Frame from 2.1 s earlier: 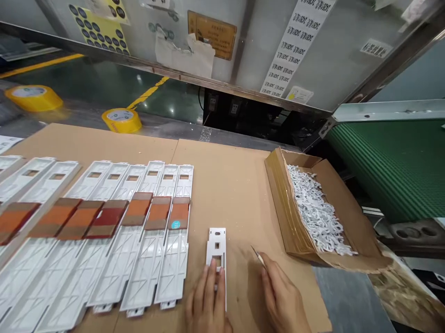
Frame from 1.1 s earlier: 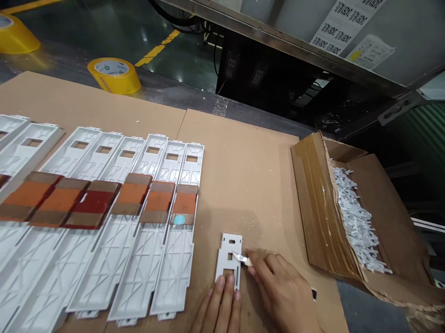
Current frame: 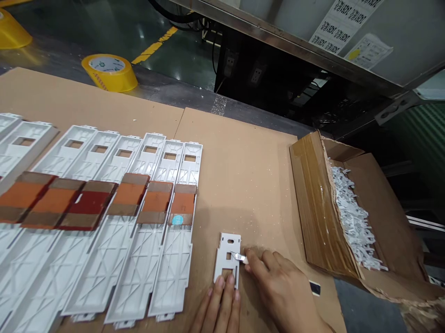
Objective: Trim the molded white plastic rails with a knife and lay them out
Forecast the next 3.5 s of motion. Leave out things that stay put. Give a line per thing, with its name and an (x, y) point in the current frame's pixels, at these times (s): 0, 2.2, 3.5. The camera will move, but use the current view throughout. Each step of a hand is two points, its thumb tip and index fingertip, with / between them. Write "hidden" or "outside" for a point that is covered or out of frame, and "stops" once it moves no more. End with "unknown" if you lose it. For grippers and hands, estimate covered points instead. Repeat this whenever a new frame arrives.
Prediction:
right hand: (253, 263)/(246, 251) (254, 253)/(252, 257) (250, 265)/(251, 269)

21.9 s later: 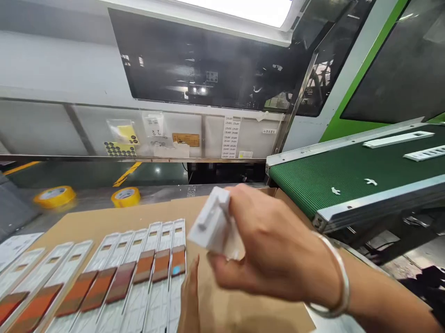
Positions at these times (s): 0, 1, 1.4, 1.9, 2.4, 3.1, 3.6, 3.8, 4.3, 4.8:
long white plastic rail with one square hole: (217, 225) outside outside outside outside outside (141, 325) outside outside outside
left hand: (213, 315)/(201, 268) outside outside outside outside/(145, 332) outside/(153, 329) (143, 329)/(163, 308) outside/(158, 321) outside outside
right hand: (215, 248)/(220, 219) outside outside outside outside outside outside outside outside outside

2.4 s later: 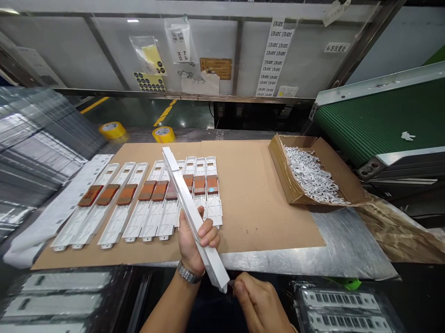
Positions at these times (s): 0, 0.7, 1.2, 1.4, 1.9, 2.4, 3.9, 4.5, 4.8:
small trimming knife: (232, 284) (235, 285) (263, 271) (267, 265) (255, 258) (255, 258) (273, 252) (238, 273) (236, 269)
long white plastic rail with one square hole: (194, 217) (199, 216) (197, 207) (181, 207) (175, 210) (177, 211) (201, 210) stops
left hand: (187, 211)/(201, 209) (190, 211)/(206, 210) (199, 209)/(210, 203) (207, 212)/(208, 209) (209, 216)/(203, 215) (210, 217)/(204, 217) (210, 208)/(209, 201) (207, 208)/(206, 207) (208, 208)/(205, 213)
right hand: (235, 282)/(238, 302) (239, 282)/(245, 304) (265, 279)/(252, 266) (271, 275)/(263, 256) (261, 269)/(254, 259) (260, 268)/(254, 259) (275, 266)/(256, 242) (243, 277)/(244, 289) (241, 273)/(244, 287)

